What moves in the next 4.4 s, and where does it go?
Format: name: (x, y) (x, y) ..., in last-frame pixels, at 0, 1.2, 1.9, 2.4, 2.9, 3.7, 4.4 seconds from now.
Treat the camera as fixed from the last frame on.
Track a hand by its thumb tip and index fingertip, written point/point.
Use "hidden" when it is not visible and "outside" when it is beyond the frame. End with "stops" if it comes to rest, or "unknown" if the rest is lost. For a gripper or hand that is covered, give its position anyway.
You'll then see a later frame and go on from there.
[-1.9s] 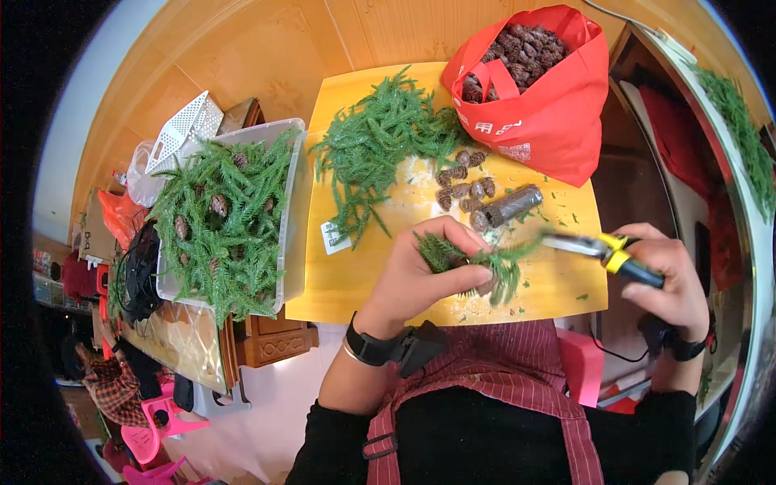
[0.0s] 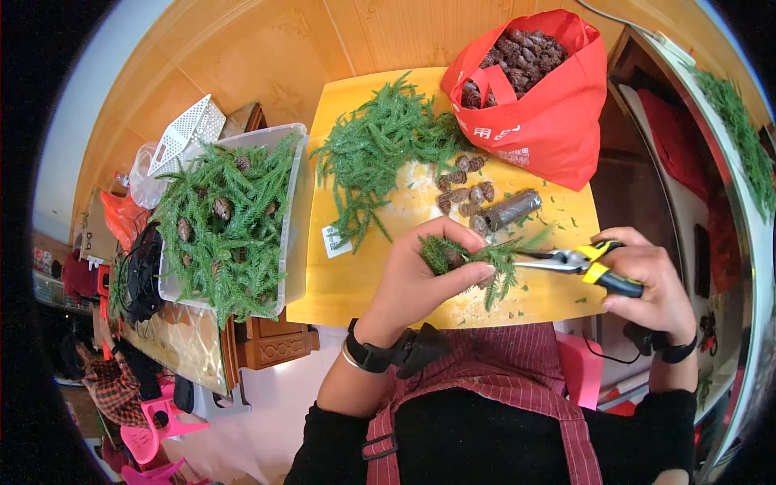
yellow and black needle-nose pliers: (580, 262) (565, 265) (580, 247) (562, 269) stops
green fir sprig with pine cone: (478, 261) (483, 270) (488, 297) (492, 292) (481, 274) (481, 265) (485, 265)
left hand: (486, 271)/(476, 251) (489, 280)/(486, 261) (484, 300)/(485, 275) (488, 297)/(488, 267) (487, 284)/(486, 257) (490, 275)/(490, 253) (493, 274)/(495, 253)
right hand: (606, 310)/(611, 279) (577, 306)/(595, 285) (596, 292)/(593, 269) (576, 308)/(584, 288) (577, 302)/(587, 283) (573, 302)/(587, 287) (569, 303)/(579, 288)

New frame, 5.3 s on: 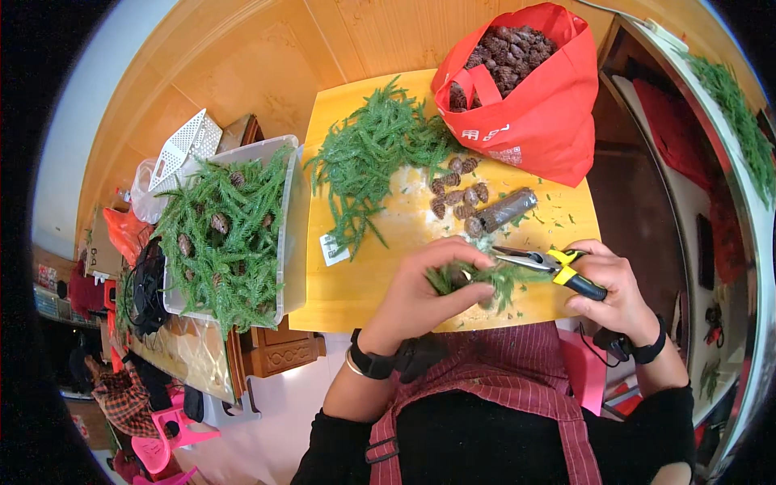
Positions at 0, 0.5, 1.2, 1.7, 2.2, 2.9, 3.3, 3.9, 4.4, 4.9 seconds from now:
yellow and black needle-nose pliers: (557, 267) (553, 277) (550, 269) (555, 269) (537, 259) (535, 261) (567, 243) (563, 269) stops
green fir sprig with pine cone: (479, 280) (486, 300) (483, 295) (485, 285) (495, 289) (497, 290) (489, 278) (470, 267) (468, 268) (465, 272)
left hand: (484, 291)/(485, 271) (479, 301)/(488, 270) (484, 302)/(487, 265) (485, 296)/(492, 261) (495, 292)/(502, 261) (503, 286)/(510, 259) (495, 290)/(499, 262) (480, 278)/(479, 255) (480, 279)/(479, 259) (474, 278)/(475, 262)
right hand: (565, 309)/(577, 288) (567, 315)/(573, 300) (563, 313)/(562, 288) (559, 310)/(569, 287) (569, 297)/(540, 281) (557, 297)/(547, 302) (585, 284)/(576, 275) (576, 312)/(580, 296) (574, 317)/(580, 299) (579, 318)/(583, 300)

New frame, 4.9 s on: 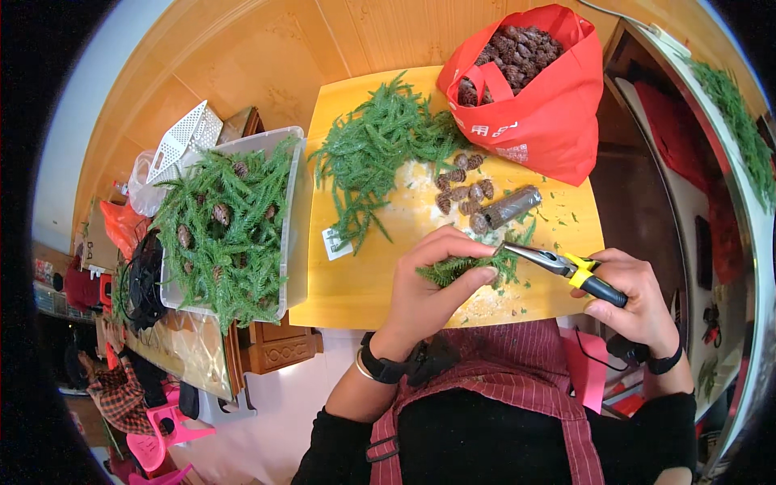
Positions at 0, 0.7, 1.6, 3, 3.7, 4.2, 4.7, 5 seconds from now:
yellow and black needle-nose pliers: (572, 269) (570, 267) (566, 270) (571, 290) (583, 303) (587, 297) (584, 251) (566, 248)
green fir sprig with pine cone: (475, 266) (476, 272) (471, 272) (474, 282) (480, 288) (486, 291) (462, 262) (459, 265)
left hand: (484, 272)/(486, 256) (487, 278)/(490, 263) (483, 277)/(484, 265) (487, 291)/(490, 268) (484, 294)/(491, 278) (485, 294)/(499, 280) (470, 268)/(472, 249) (476, 270)/(474, 252)
right hand: (587, 313)/(589, 295) (583, 317)/(597, 294) (582, 314)/(605, 295) (602, 297)/(621, 309) (615, 331)/(601, 335) (617, 335)/(615, 318) (600, 309)/(615, 264) (588, 294)/(610, 261)

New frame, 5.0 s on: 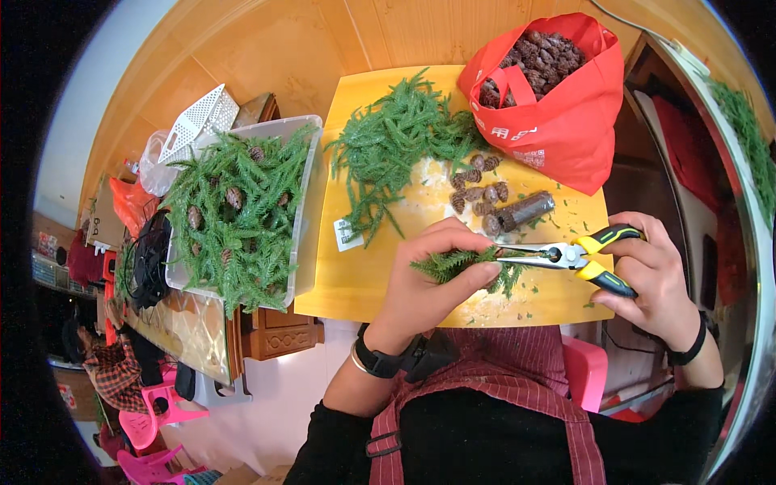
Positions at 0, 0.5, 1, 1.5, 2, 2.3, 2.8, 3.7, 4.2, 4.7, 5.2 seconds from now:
yellow and black needle-nose pliers: (578, 256) (576, 256) (577, 259) (581, 259) (573, 263) (572, 265) (579, 258) (596, 227) (568, 258) (572, 263) (572, 263)
green fir sprig with pine cone: (473, 264) (475, 266) (478, 270) (487, 274) (486, 278) (487, 278) (487, 273) (469, 256) (375, 231) (187, 203) (201, 217)
left hand: (490, 270)/(488, 253) (491, 272)/(491, 257) (492, 269)/(495, 256) (497, 265)/(498, 258) (495, 272)/(493, 261) (494, 275)/(497, 261) (498, 283)/(500, 258) (478, 282)/(473, 235) (377, 243)/(358, 205) (175, 202)/(163, 182) (147, 217)/(135, 193)
right hand: (596, 302)/(620, 272) (590, 298)/(616, 271) (589, 303)/(622, 280) (594, 314)/(609, 278) (589, 310)/(610, 280) (584, 315)/(601, 280) (595, 315)/(601, 274) (613, 264)/(604, 262) (578, 294)/(583, 276) (594, 284)/(599, 264) (582, 274)/(585, 263)

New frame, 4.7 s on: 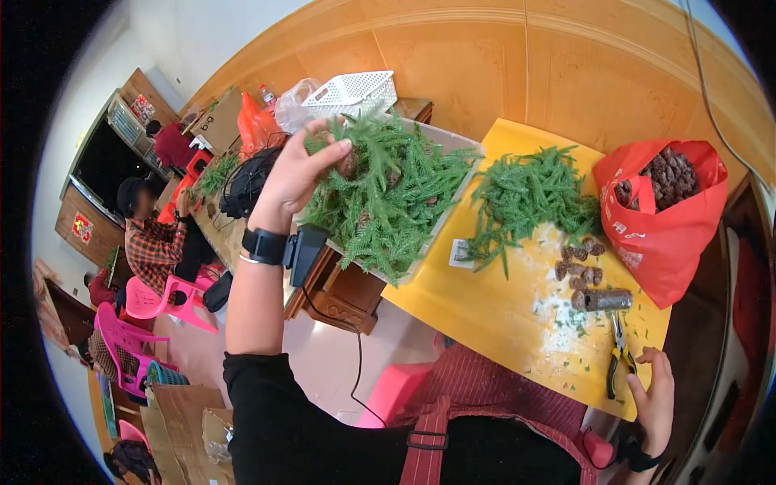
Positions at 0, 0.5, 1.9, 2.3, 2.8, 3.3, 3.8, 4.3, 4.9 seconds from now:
green fir sprig with pine cone: (354, 155) (362, 174) stops
green fir sprig: (487, 242) (487, 242) (507, 260) (571, 298) (574, 299) (581, 295) (586, 300) (590, 305) (599, 307)
left hand: (345, 148)/(335, 125) (327, 145)/(322, 119) (503, 275)/(508, 248) (555, 308)/(569, 277) (566, 312)/(570, 290) (560, 307)/(569, 289) (575, 337)/(564, 228) (574, 303)/(576, 276) (582, 313)/(585, 298)
right hand: (635, 380)/(646, 364) (632, 364)/(639, 356) (570, 366)/(578, 360) (583, 319)/(591, 291) (592, 320)/(603, 293) (602, 319)/(612, 293) (608, 318)/(612, 299) (585, 337)/(625, 288) (576, 330)/(623, 283)

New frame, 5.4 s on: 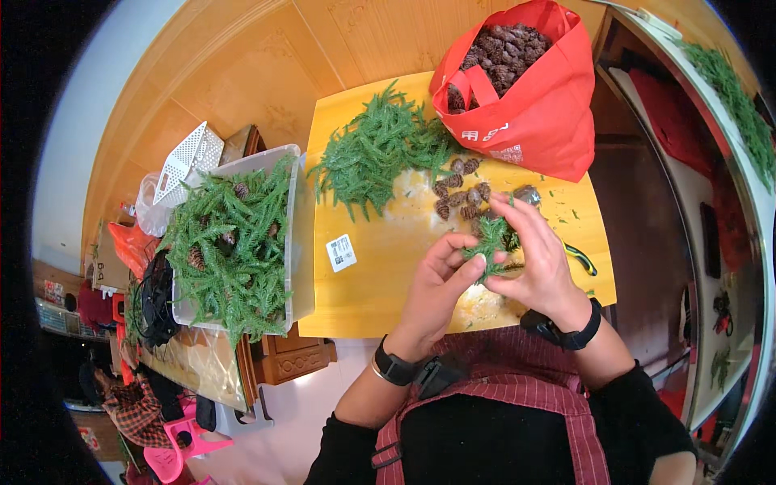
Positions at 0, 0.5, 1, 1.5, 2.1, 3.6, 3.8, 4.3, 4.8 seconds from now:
green fir sprig: (491, 242) (524, 270) (501, 252) (493, 255) (496, 265) (492, 286) (490, 297) (484, 311) (481, 313)
left hand: (479, 262)/(479, 242) (498, 250)/(504, 226) (480, 248)/(480, 241) (466, 251)/(466, 239) (477, 257)/(479, 232) (490, 260)/(483, 256) (483, 260)/(477, 258) (493, 270)/(481, 271) (501, 287)/(487, 288)
right hand: (492, 272)/(497, 204) (508, 307)/(497, 228) (521, 265)/(522, 208) (504, 261)/(502, 225) (514, 256)/(514, 242) (519, 256)/(508, 238) (524, 262)/(507, 236) (512, 262)/(507, 251) (517, 253)/(510, 259)

